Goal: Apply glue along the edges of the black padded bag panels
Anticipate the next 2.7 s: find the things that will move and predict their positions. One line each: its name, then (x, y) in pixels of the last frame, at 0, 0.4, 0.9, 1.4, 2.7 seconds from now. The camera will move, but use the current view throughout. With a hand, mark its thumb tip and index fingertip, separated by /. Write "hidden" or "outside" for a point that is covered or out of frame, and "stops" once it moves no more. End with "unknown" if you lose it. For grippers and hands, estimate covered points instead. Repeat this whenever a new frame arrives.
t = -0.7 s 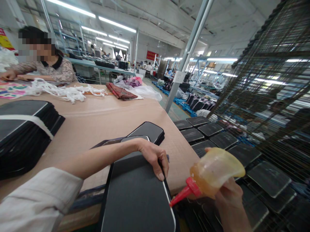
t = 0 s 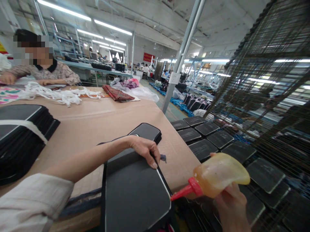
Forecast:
black padded bag panels with white edge line: (133, 187) (135, 179) (131, 177) (127, 175) (125, 168)
yellow glue bottle with red nozzle: (217, 176) (223, 178) (217, 175) (210, 175) (212, 180)
left hand: (158, 173)/(155, 172) (156, 161)/(151, 162) (151, 157)/(144, 157) (147, 154)/(141, 155) (144, 146)/(140, 149)
right hand: (224, 178)/(220, 162) (226, 184)/(227, 174) (221, 180)/(223, 173) (215, 180)/(217, 172) (217, 186)/(219, 175)

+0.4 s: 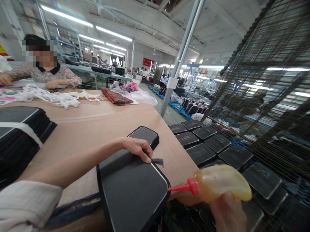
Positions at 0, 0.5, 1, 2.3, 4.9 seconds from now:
black padded bag panels with white edge line: (131, 184) (126, 182) (122, 180) (121, 173) (112, 178)
yellow glue bottle with red nozzle: (219, 183) (213, 180) (207, 180) (208, 185) hidden
left hand: (152, 165)/(147, 166) (147, 161)/(141, 161) (144, 158)/(138, 159) (141, 150)/(137, 152) (128, 142)/(126, 147)
right hand: (222, 189)/(223, 179) (216, 185)/(219, 178) (211, 184)/(213, 177) (213, 192)/(215, 180) unknown

